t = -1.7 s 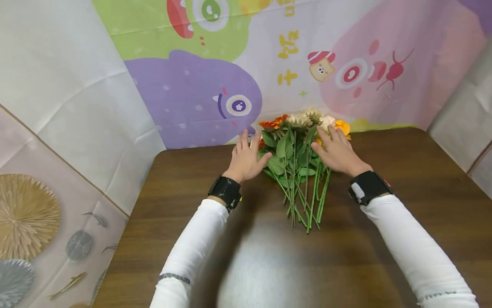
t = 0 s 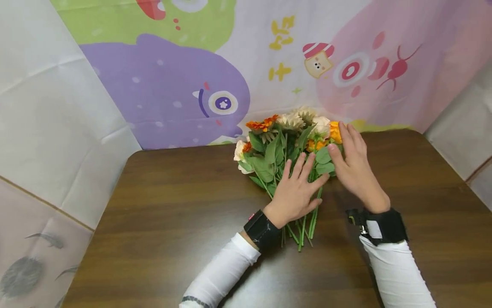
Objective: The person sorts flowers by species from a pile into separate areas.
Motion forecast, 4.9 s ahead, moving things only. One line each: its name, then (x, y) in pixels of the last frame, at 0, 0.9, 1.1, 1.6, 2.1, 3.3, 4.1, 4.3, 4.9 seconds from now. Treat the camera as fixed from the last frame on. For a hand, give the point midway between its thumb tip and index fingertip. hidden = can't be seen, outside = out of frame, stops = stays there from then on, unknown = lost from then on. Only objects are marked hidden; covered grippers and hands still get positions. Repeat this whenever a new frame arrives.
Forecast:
right hand: (327, 133) (334, 128) (337, 128) (332, 137) (332, 149) (331, 176) (342, 178) (345, 178) (353, 180)

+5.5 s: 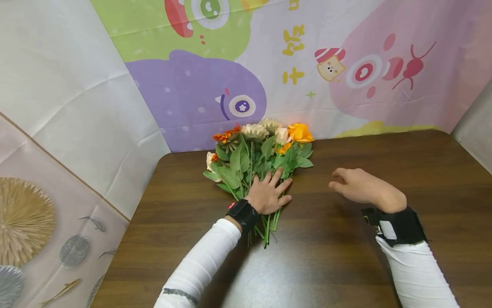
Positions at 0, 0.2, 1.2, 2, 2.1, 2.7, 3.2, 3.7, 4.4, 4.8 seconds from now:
pile of mixed flowers: (256, 163) (256, 163) hidden (240, 165) stops
pale pink rose: (281, 138) (281, 137) hidden (266, 139) (266, 139) (267, 139) stops
short-stemmed orange rose: (284, 151) (285, 151) hidden (280, 152) (284, 151) (294, 149) (303, 146) (315, 144) stops
right hand: (323, 179) (327, 180) (346, 182) (346, 182) (348, 182) (363, 182) (366, 181) (369, 180) (369, 180) (365, 182)

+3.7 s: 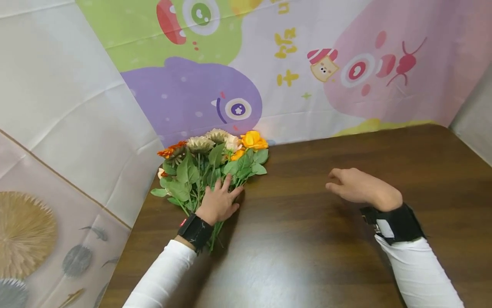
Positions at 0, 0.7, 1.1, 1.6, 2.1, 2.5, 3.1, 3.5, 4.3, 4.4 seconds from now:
open orange rose: (241, 163) (241, 163) (239, 162) (238, 159) (238, 154) (240, 148) (252, 131) (275, 135) (304, 129) (317, 125)
left hand: (240, 193) (226, 198) (227, 200) (228, 195) (231, 189) (234, 184) (251, 177) (275, 189) (266, 185) (263, 184)
right hand: (321, 181) (322, 181) (319, 183) (316, 183) (316, 184) (315, 185) (299, 178) (279, 180) (304, 168) (317, 162)

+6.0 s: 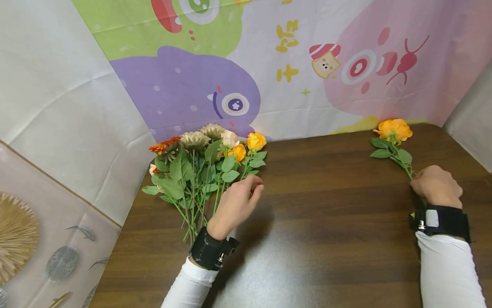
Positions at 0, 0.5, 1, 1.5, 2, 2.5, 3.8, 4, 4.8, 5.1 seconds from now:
round orange rose: (248, 166) (248, 166) (247, 168) (249, 164) (252, 160) (278, 158) (373, 118) (385, 128) (391, 158) (392, 159)
left hand: (259, 183) (233, 191) (226, 201) (229, 196) (238, 192) (262, 197) (276, 197) stops

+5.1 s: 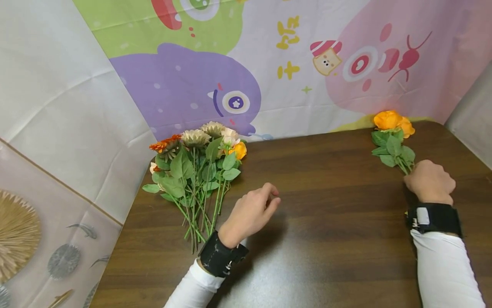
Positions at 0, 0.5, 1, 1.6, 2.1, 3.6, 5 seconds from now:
pale pink rose: (229, 141) (229, 141) (229, 141) (227, 144) (223, 154) (279, 164) (351, 151)
left hand: (274, 195) (251, 189) (222, 195) (216, 196) (215, 190) (275, 197) (263, 189)
right hand: (403, 179) (401, 176) (389, 164) (378, 160) (369, 158) (278, 190) (345, 169)

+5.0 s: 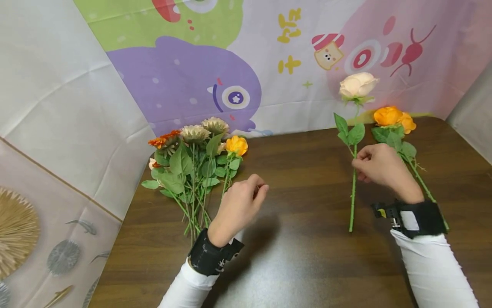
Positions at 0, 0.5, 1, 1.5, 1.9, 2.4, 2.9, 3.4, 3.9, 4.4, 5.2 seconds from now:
pale pink rose: (355, 147) (373, 158) (378, 165) (381, 165) (374, 159) stops
short-stemmed orange rose: (231, 168) (231, 168) (231, 168) (231, 168) (231, 168) (229, 168) (233, 170) (246, 154) (277, 138) (287, 135) (416, 115)
left hand: (263, 186) (259, 185) (253, 182) (225, 181) (216, 197) (220, 199) (227, 203) (237, 195) (271, 195) (281, 194) (273, 190)
right hand: (346, 165) (367, 174) (376, 178) (382, 175) (373, 171) (359, 164) (348, 166) (326, 170) (279, 184) (286, 182) (411, 150)

